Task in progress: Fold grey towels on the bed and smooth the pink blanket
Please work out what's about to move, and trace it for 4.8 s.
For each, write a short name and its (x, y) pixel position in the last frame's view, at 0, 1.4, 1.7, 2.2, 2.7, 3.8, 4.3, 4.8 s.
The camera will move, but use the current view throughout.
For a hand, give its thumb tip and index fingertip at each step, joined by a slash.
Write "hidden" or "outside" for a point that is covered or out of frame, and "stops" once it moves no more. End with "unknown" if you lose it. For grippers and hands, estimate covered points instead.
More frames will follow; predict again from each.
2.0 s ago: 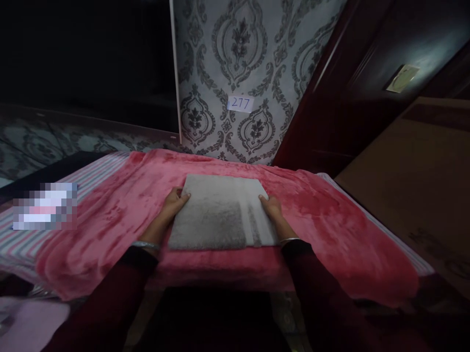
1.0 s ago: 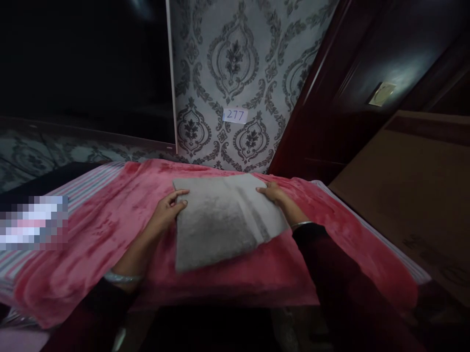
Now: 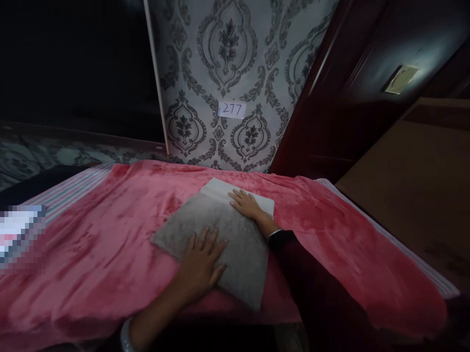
grey towel: (222, 235) (216, 228) (216, 228) (222, 228) (223, 242) (228, 239) (228, 218) (229, 220)
left hand: (220, 263)/(228, 243) (217, 271)/(228, 246) (217, 266)/(227, 243) (220, 263)/(227, 242) (199, 244)/(205, 234) unknown
right hand: (229, 203)/(228, 194) (208, 191)/(206, 184) (218, 191)/(216, 183) (260, 201)/(265, 195) (258, 248)/(256, 244) (267, 225)/(265, 221) (264, 203)/(263, 194) (269, 231)/(269, 224)

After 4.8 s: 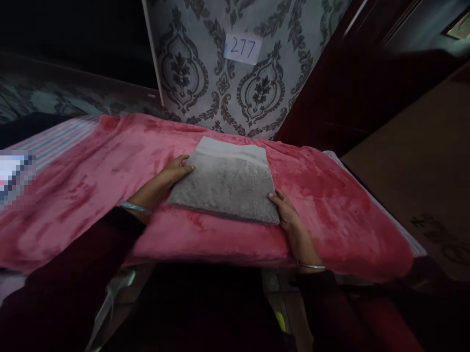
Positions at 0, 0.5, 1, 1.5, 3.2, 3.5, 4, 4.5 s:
grey towel: (228, 179) (234, 187) (235, 189) (236, 184) (230, 189) (226, 193) (227, 192) (225, 189)
left hand: (196, 168)/(191, 157) (196, 178)/(193, 163) (194, 181)/(192, 167) (237, 172)/(239, 160) (219, 171)/(218, 163) (211, 162)/(217, 142) (219, 147)/(215, 149) (212, 156)/(220, 141)
right hand: (267, 193)/(267, 187) (271, 207)/(274, 193) (272, 211)/(279, 194) (249, 171)/(250, 158) (242, 186)/(227, 175) (236, 191)/(220, 185) (236, 198)/(219, 193) (244, 198)/(227, 190)

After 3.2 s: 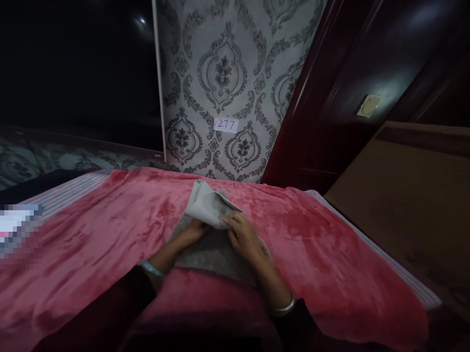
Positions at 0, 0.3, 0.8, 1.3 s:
left hand: (211, 215)/(210, 208) (202, 208)/(208, 191) (210, 195)/(207, 196) (204, 202)/(212, 189)
right hand: (231, 230)/(217, 219) (225, 236)/(211, 229) (225, 242)/(209, 238) (233, 242)/(216, 234)

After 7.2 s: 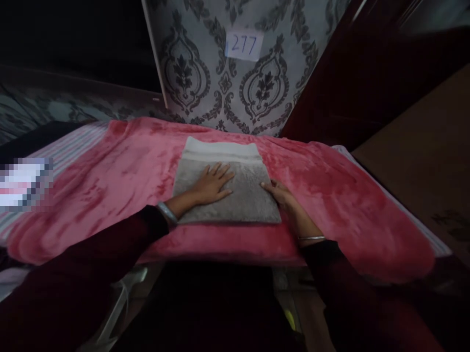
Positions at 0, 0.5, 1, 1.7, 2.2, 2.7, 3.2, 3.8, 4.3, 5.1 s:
left hand: (231, 192)/(235, 174) (229, 191)/(232, 175) (224, 227)/(233, 208) (213, 224)/(222, 219) (226, 225)/(230, 201) (222, 198)/(226, 180) (212, 169)/(209, 158) (200, 152)/(199, 146) (193, 150)/(188, 148) (201, 184)/(203, 169)
right hand: (260, 183)/(260, 182) (262, 192)/(264, 194) (269, 205)/(266, 200) (273, 221)/(271, 208) (246, 217)/(243, 199) (234, 196)/(232, 181) (243, 172)/(244, 164) (245, 160)/(246, 154) (246, 159)/(246, 155) (249, 190)/(251, 177)

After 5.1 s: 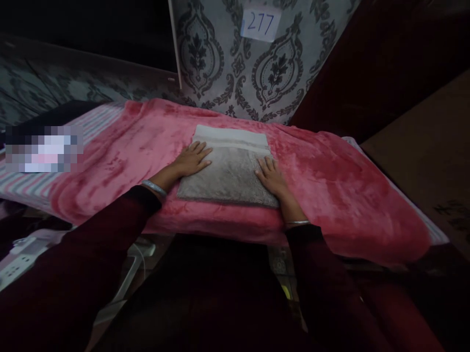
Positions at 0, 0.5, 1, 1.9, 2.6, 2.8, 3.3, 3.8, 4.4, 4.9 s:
left hand: (210, 163)/(212, 150) (191, 174)/(187, 159) (190, 171)/(188, 161) (232, 197)/(239, 193) (227, 199)/(227, 179) (235, 191)/(239, 174) (219, 163)/(218, 147) (218, 145)/(213, 137) (222, 138)/(222, 132) (202, 130)/(201, 127)
right hand: (255, 171)/(258, 160) (276, 189)/(279, 178) (276, 190)/(274, 178) (283, 194)/(279, 187) (253, 197)/(247, 185) (241, 187)/(240, 171) (243, 169)/(244, 156) (253, 154)/(253, 148) (243, 143)/(243, 137) (248, 141)/(249, 136)

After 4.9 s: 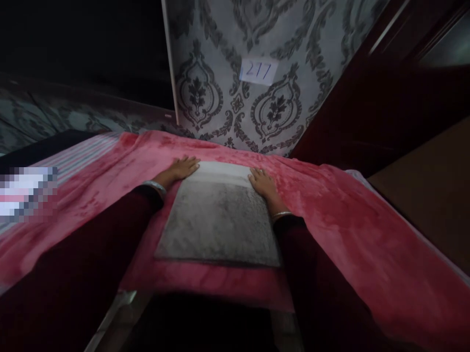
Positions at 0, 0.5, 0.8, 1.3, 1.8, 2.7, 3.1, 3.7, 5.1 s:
left hand: (200, 164)/(200, 159) (222, 185)/(223, 173) (222, 185)/(223, 173) (223, 212)/(225, 192) (208, 227)/(214, 205) (214, 263)/(219, 241) (230, 275)/(236, 249) (236, 233)/(237, 209) (204, 188)/(202, 176)
right hand: (249, 177)/(250, 170) (251, 175)/(252, 169) (242, 194)/(245, 180) (233, 217)/(234, 197) (250, 227)/(250, 208) (253, 266)/(248, 243) (238, 244)/(230, 223) (243, 219)/(237, 200) (245, 198)/(246, 186)

